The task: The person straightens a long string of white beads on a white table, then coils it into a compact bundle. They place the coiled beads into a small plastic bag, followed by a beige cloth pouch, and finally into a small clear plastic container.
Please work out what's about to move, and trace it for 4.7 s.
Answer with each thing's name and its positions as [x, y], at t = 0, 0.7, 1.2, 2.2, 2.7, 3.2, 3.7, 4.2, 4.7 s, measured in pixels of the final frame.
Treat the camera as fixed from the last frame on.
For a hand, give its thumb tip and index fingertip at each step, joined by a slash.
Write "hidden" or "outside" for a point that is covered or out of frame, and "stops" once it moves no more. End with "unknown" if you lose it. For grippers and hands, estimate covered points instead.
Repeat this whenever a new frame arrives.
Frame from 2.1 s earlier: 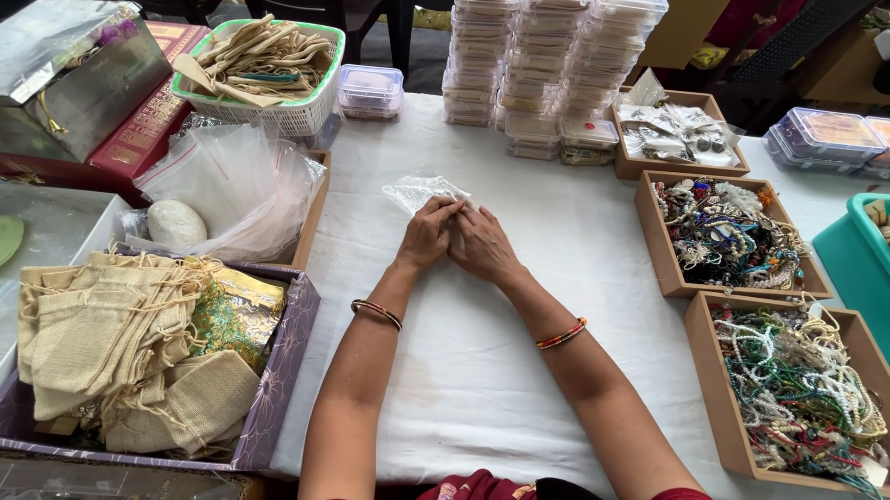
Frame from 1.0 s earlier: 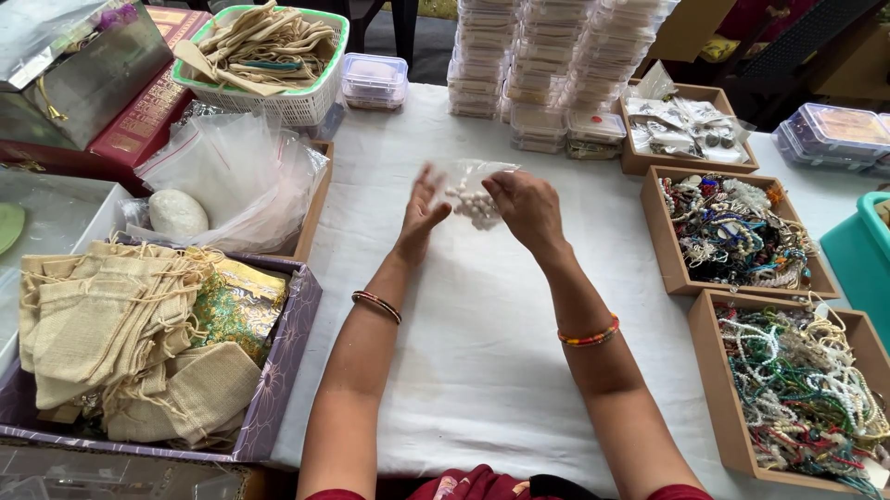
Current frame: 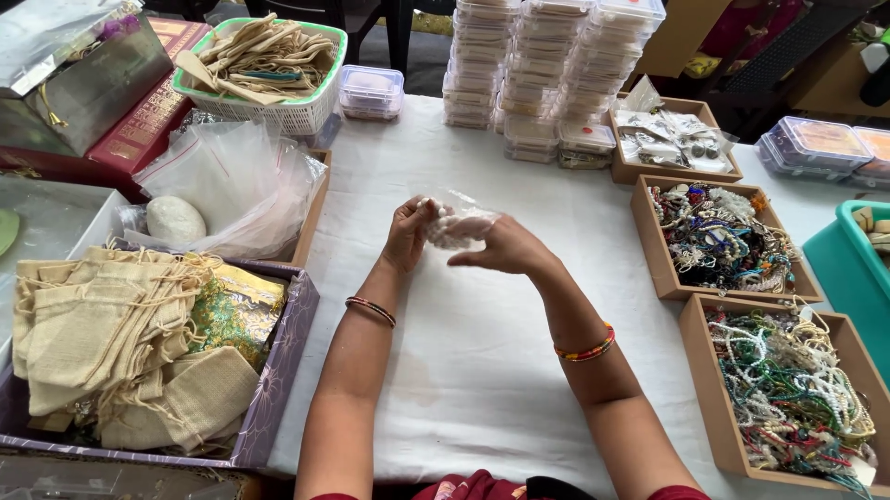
left hand: [429, 199]/[440, 206] [425, 200]/[431, 203] [431, 202]/[440, 204] [433, 204]/[441, 201] [450, 219]/[447, 206] [455, 217]/[457, 209] [449, 220]/[459, 207] [444, 214]/[453, 201] [428, 206]/[441, 196]
right hand: [449, 263]/[447, 234] [444, 261]/[444, 228] [444, 262]/[441, 231] [492, 205]/[492, 195] [491, 223]/[487, 207] [490, 219]/[491, 212] [496, 215]/[493, 205] [502, 213]/[505, 210] [519, 206]/[515, 200]

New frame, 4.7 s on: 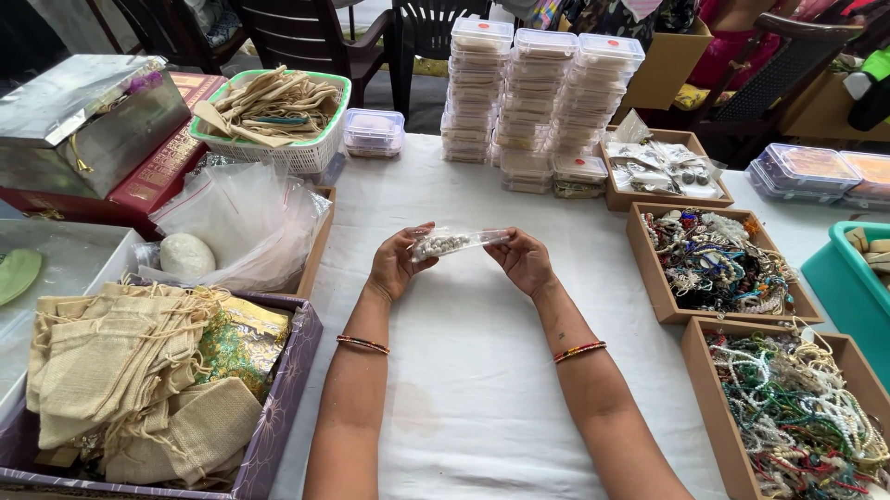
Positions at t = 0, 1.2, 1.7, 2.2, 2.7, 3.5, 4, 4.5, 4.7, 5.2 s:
clear plastic bag of white beads: [449, 243] [479, 259] [480, 253] [487, 258] [479, 268] [465, 254] [467, 245] [457, 243] [464, 248] [466, 248]
left hand: [418, 240]/[430, 230] [479, 280]/[471, 249] [483, 271]/[480, 244] [484, 284]/[489, 254] [482, 292]/[476, 250] [467, 266]/[462, 245] [467, 252]/[458, 242] [460, 249]/[456, 238] [462, 256]/[457, 246] [467, 259]/[463, 245]
right hand: [505, 238]/[501, 232] [488, 238]/[487, 233] [484, 247]/[491, 242] [495, 231]/[496, 235] [482, 251]/[475, 244] [471, 256]/[469, 229] [461, 265]/[463, 241] [475, 270]/[465, 254] [471, 254]/[479, 231] [488, 238]/[491, 232]

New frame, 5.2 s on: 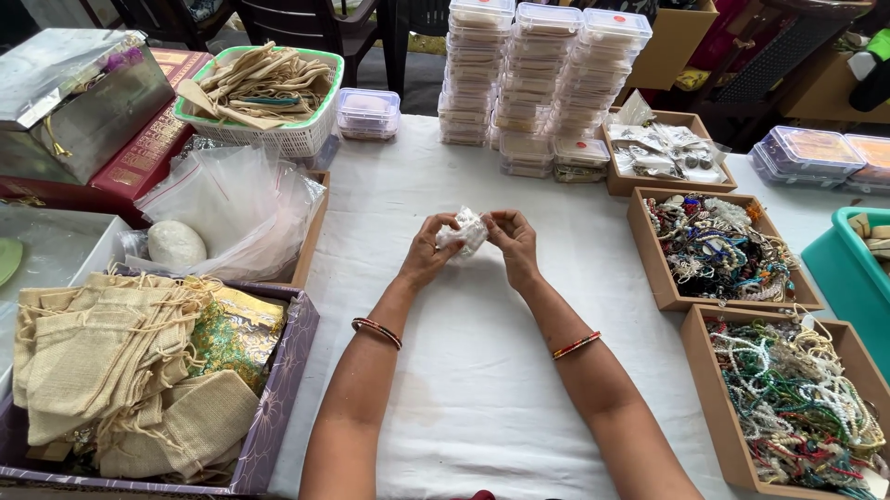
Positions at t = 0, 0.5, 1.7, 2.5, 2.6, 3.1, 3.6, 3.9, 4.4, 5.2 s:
clear plastic bag of white beads: [464, 232] [457, 235] [464, 263] [455, 237] [457, 242] [442, 256] [456, 246] [449, 238] [450, 241] [447, 245]
left hand: [466, 243]/[462, 229] [466, 251]/[456, 218] [473, 260]/[467, 236] [455, 234]/[451, 217] [457, 236]/[454, 222] [443, 227]/[448, 225] [453, 250]/[445, 210] [451, 250]/[435, 203] [457, 264]/[440, 213] [443, 263]/[433, 229]
right hand: [487, 222]/[490, 215] [457, 257]/[464, 231] [459, 245]/[467, 224] [461, 240]/[470, 225] [466, 242]/[479, 218] [458, 256]/[437, 241] [458, 247]/[457, 242] [456, 253]/[456, 224] [452, 257]/[453, 226] [446, 253]/[445, 239]

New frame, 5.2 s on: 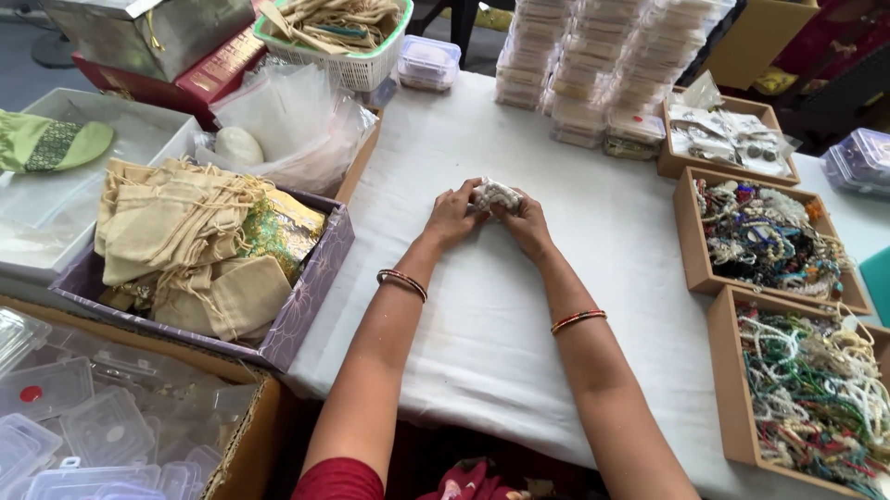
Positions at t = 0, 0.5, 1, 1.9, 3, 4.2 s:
clear plastic bag of white beads: [494, 197] [500, 208] [503, 208] [504, 203] [514, 191] [500, 220]
beige cloth drawstring pouch: hidden hidden [190, 186] [188, 173] [462, 183] [464, 183]
left hand: [487, 214]/[483, 180] [390, 180]/[382, 164] [181, 177]/[181, 153] [194, 150]/[182, 146] [481, 198]/[478, 198] [476, 208]/[484, 187]
right hand: [491, 204]/[492, 191] [495, 210]/[493, 202] [498, 210]/[497, 202] [500, 207]/[498, 199] [512, 195]/[514, 185] [495, 215]/[501, 200]

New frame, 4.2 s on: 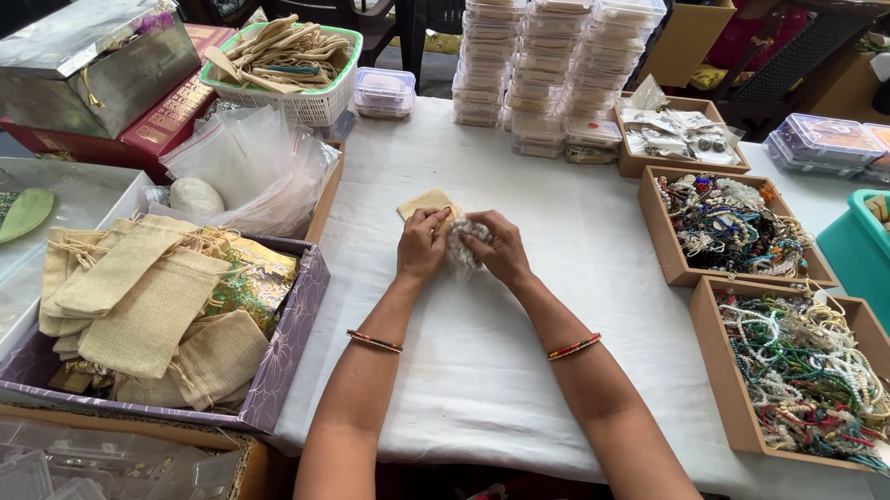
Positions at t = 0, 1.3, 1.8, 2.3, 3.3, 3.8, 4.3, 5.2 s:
beige cloth drawstring pouch: [427, 208] [432, 188] [458, 184] [445, 213] [443, 212] [446, 210] [446, 207] [458, 208]
left hand: [443, 231]/[447, 210] [459, 232]/[459, 226] [447, 223]/[444, 220] [458, 245]/[456, 244] [450, 239]/[448, 237] [461, 236]/[458, 232] [453, 232]/[452, 229] [456, 244]/[461, 225]
right hand: [462, 236]/[465, 220] [472, 223]/[470, 212] [484, 216]/[485, 214] [485, 226]/[487, 224] [464, 245]/[469, 232] [480, 261]/[465, 244] [472, 248]/[473, 223] [465, 259]/[471, 223]

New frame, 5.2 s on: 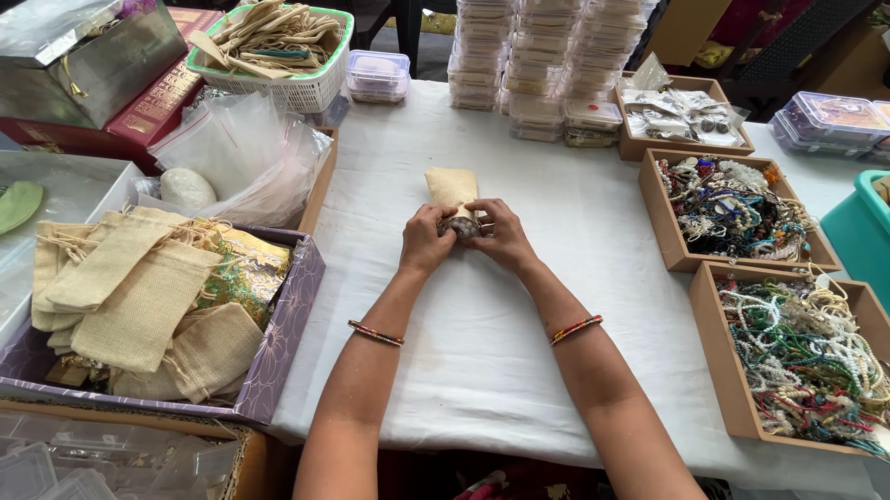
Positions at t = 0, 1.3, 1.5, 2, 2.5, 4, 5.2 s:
beige cloth drawstring pouch: [452, 193] [456, 189] [472, 195] [469, 195] [462, 198] [454, 196] [450, 203]
left hand: [451, 230]/[456, 210] [456, 226]/[441, 202] [449, 228]/[438, 204] [443, 226]/[442, 203] [442, 228]/[444, 203] [440, 218]/[439, 219] [441, 226]/[443, 218]
right hand: [460, 245]/[466, 208] [462, 228]/[461, 198] [462, 227]/[463, 200] [468, 221]/[461, 201] [468, 215]/[464, 198] [454, 227]/[445, 211] [455, 219]/[453, 209]

